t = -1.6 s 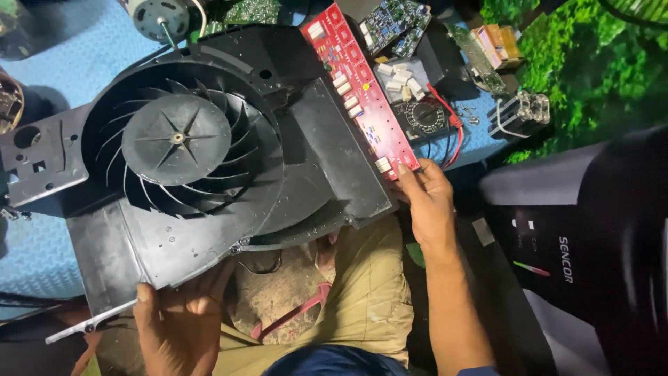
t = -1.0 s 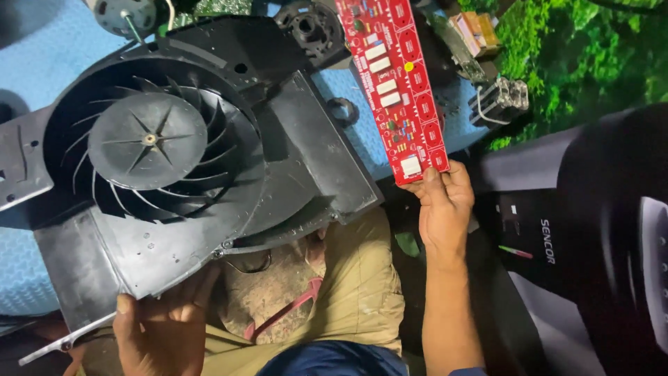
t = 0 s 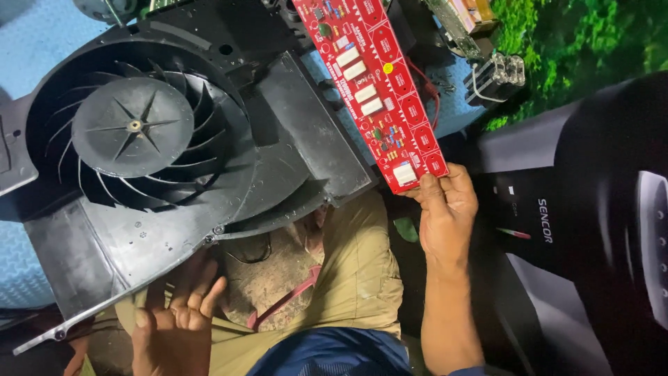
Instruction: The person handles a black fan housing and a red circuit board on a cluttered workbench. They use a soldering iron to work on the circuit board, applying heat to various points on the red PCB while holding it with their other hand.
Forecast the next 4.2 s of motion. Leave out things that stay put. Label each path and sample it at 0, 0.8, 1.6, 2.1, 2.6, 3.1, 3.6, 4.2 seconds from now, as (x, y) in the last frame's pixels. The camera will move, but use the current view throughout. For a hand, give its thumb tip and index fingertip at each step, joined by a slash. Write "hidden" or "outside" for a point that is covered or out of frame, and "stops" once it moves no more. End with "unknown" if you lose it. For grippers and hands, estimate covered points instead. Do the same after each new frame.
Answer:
long red circuit board: (372, 77) (364, 76) (360, 84) (356, 88) (360, 87) (358, 92) (359, 95) (363, 97)
left hand: (140, 312)/(158, 260) (165, 294)/(159, 289) (169, 291)/(159, 287) (170, 293)/(161, 288) stops
right hand: (430, 178)/(433, 169) (429, 179)/(433, 170) (428, 185)/(431, 173) (428, 189)/(431, 177) (433, 189)/(436, 179) stops

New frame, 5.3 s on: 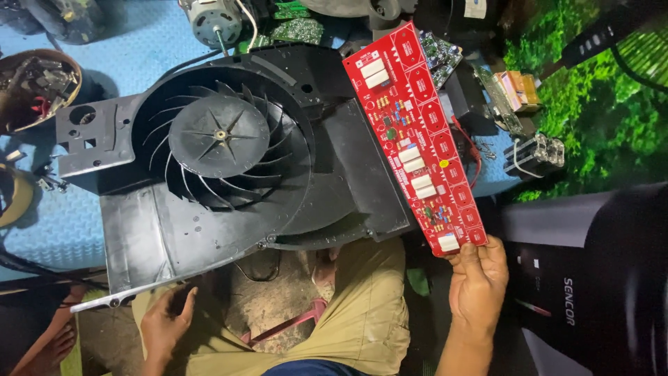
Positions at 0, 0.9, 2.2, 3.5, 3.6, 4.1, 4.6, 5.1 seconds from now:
long red circuit board: (420, 149) (405, 154) (412, 150) (408, 153) stops

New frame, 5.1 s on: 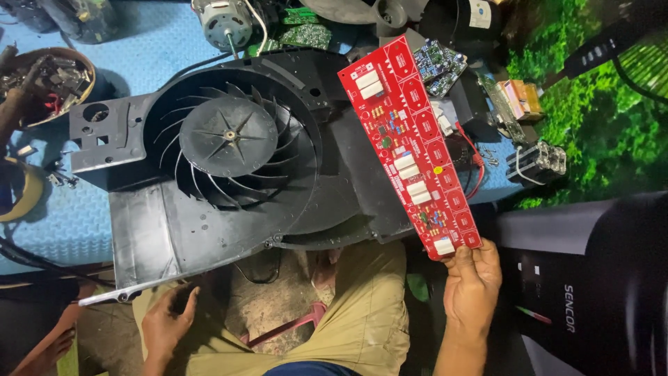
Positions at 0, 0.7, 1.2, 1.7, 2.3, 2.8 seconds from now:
left hand: (196, 292)/(186, 287) (196, 292)/(186, 286) (196, 292)/(185, 286) (195, 291)/(185, 286) (190, 295)/(181, 283) (185, 303)/(184, 288)

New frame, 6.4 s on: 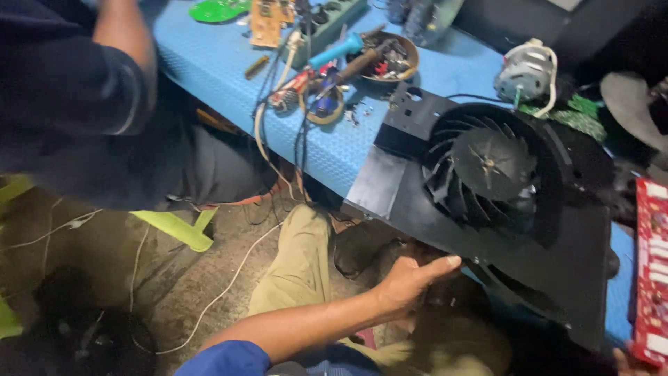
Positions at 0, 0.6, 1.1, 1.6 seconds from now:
black plastic fan housing: (499, 204) (481, 202) stops
long red circuit board: (653, 272) (662, 273) (660, 265) (658, 258)
left hand: (457, 260)/(454, 267) (441, 239)/(452, 230) (446, 232)/(444, 218) (439, 238)/(450, 234)

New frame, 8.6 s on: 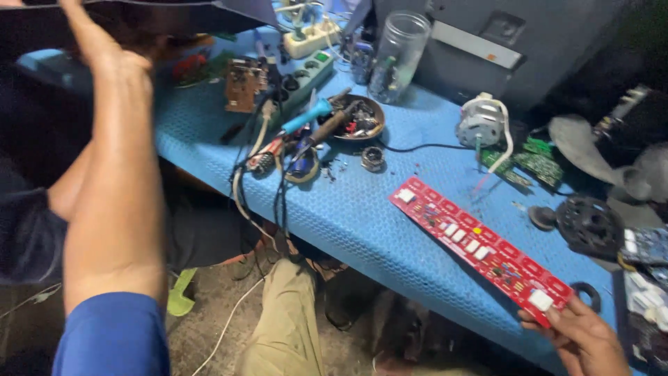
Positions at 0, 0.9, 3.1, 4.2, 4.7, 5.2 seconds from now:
right hand: (556, 315)/(547, 294) outside unknown

